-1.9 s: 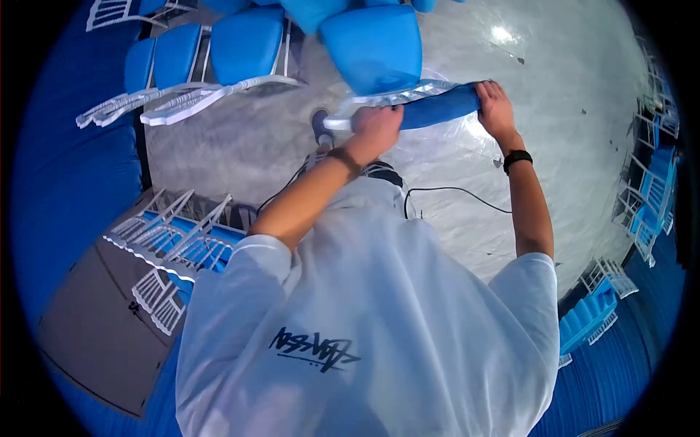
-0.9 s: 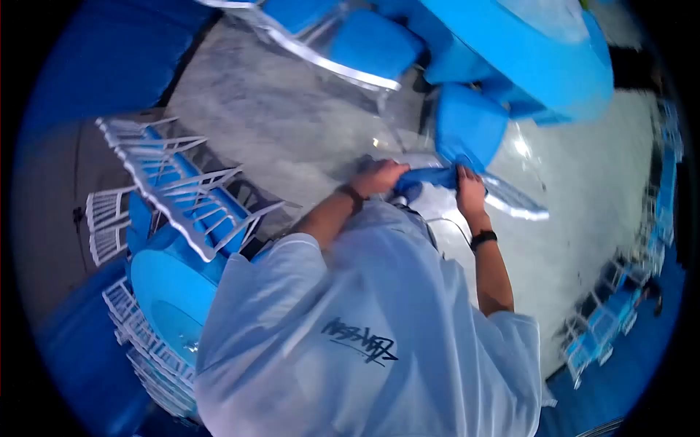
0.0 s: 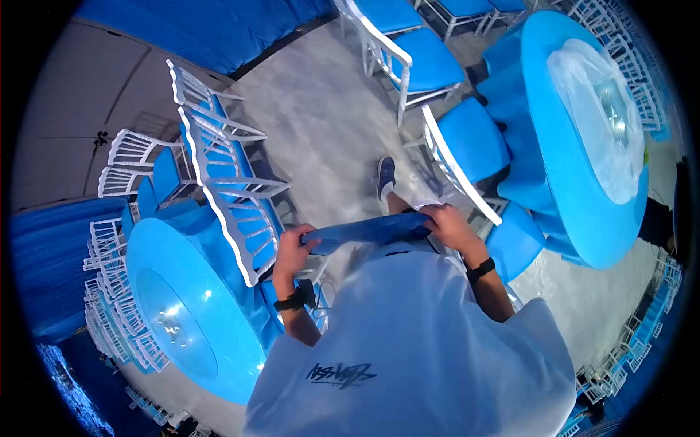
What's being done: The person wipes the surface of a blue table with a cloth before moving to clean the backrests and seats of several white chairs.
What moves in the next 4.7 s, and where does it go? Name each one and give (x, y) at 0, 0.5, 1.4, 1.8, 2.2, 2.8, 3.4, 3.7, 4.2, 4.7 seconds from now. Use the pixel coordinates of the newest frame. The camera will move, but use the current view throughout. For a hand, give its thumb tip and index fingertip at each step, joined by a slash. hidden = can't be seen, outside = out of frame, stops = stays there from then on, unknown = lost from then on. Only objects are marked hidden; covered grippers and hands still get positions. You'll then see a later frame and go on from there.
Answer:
blue and gray cleaning cloth: (370, 231) (374, 60) (361, 16) (364, 10) (366, 5) outside outside outside outside outside
left hand: (319, 242)/(314, 234) (324, 69)/(322, 71) (337, 16)/(349, 4) outside outside outside outside outside outside outside
right hand: (425, 225)/(421, 213) (422, 33)/(419, 21) (368, 31)/(377, 22) (350, 9)/(358, 6) (351, 8)/(361, 1) outside outside outside outside outside

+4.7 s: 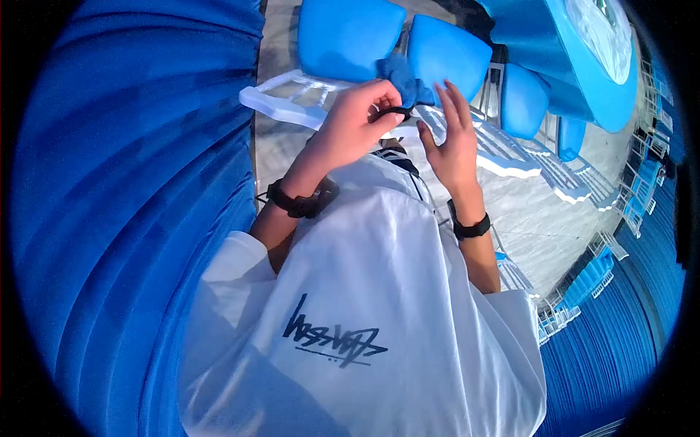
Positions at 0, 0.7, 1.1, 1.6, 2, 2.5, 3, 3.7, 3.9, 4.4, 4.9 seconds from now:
blue and gray cleaning cloth: (400, 86) (392, 96) (407, 58) (384, 78) (374, 92) (373, 87) (374, 84) (350, 86) (364, 79) (374, 81) (464, 149)
left hand: (401, 121)/(397, 111) (414, 123)/(423, 113) (326, 84)/(330, 61) (291, 83)/(286, 78) (289, 86)/(286, 81) (288, 85)/(287, 81) (290, 86)/(288, 82) (288, 84)/(286, 83) (291, 83)/(288, 82) (299, 87)/(289, 84) (284, 96)/(270, 71)
right hand: (423, 122)/(440, 84) (397, 126)/(395, 103) (443, 49)/(426, 26) (391, 79)/(376, 72) (367, 89)/(365, 85) (364, 88)/(361, 84) (362, 82)/(363, 81) (345, 88)/(335, 84) (348, 91)/(340, 87) (374, 90)/(375, 84) (473, 156)/(466, 154)

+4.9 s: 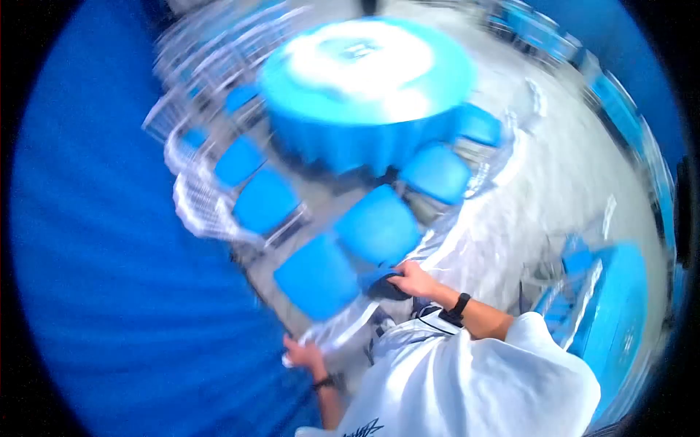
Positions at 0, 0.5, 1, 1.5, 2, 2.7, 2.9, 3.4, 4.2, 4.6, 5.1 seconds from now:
blue and gray cleaning cloth: (383, 283) (550, 296) (563, 284) (575, 262) (594, 232) (621, 227) (608, 195) (605, 146) (609, 138) (608, 135) (615, 134)
left hand: (305, 342)/(285, 335) (429, 260)/(431, 242) (557, 288)/(572, 275) (571, 257)/(575, 255) (579, 193)/(578, 193) (582, 159)/(580, 159) (587, 154)/(586, 152) (602, 151)/(606, 148) (603, 133)/(603, 130) (603, 130)/(603, 126) (613, 132)/(613, 129)
right hand: (388, 280)/(390, 282) (555, 292)/(550, 290) (561, 291)/(557, 287) (576, 267)/(576, 265) (615, 243)/(614, 247) (614, 221)/(613, 224) (603, 183)/(602, 188) (610, 152)/(609, 153) (610, 142)/(614, 145) (611, 143)/(613, 144) (623, 143)/(623, 140)

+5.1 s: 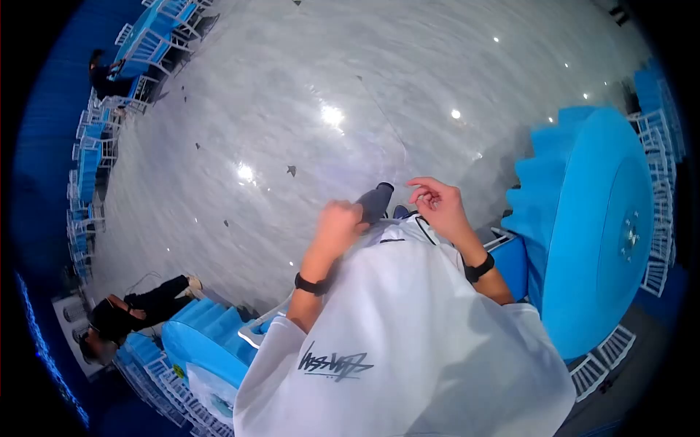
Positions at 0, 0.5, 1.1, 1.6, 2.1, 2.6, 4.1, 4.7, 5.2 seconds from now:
blue and gray cleaning cloth: (373, 203) (324, 89) outside outside outside outside outside outside outside
left hand: (365, 226)/(356, 221) (339, 101)/(342, 96) outside outside outside outside outside outside outside
right hand: (421, 202)/(410, 186) (393, 98)/(389, 83) outside outside outside outside outside outside outside

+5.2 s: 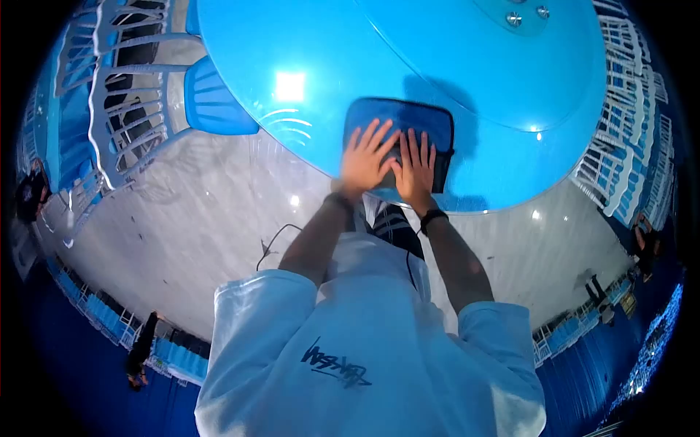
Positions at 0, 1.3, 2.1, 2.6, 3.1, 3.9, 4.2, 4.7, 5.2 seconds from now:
blue and gray cleaning cloth: (399, 142) outside (274, 3) (408, 57) (500, 154) (511, 180) (459, 181) (518, 190) (489, 202)
left hand: (395, 159)/(399, 131) outside (267, 13)/outside (394, 69)/(404, 43) (480, 170)/(489, 159) (401, 94)/(385, 72) (399, 94)/(387, 72) (402, 95)/(386, 72) (405, 93)/(384, 71)
right hand: (393, 161)/(404, 135) outside (268, 9)/outside (403, 68)/(416, 46) (491, 164)/(508, 151) (497, 192)/(516, 186) (443, 194)/(462, 182) (534, 194)/(529, 195) (488, 213)/(482, 210)

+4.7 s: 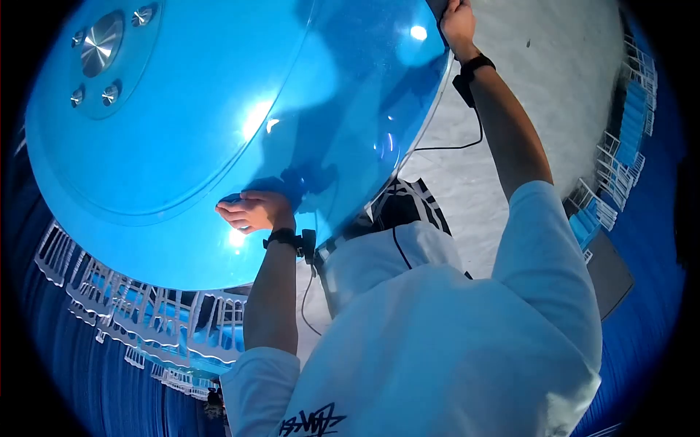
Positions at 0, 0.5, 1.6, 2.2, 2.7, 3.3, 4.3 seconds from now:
blue and gray cleaning cloth: (440, 13) (429, 82) (424, 5) (274, 241) (201, 284) (231, 255) (244, 242)
left hand: (241, 193)/(218, 205) (238, 193)/(217, 205) (244, 190)/(224, 204) (242, 221)/(214, 220) (212, 289)/(196, 286) (245, 255)/(226, 243) (268, 251)/(246, 237)
right hand: outside (440, 97)/(435, 96) (420, 19)/outside (300, 248)/(274, 237) (226, 290)/(211, 294) (254, 261)/(232, 253) unknown

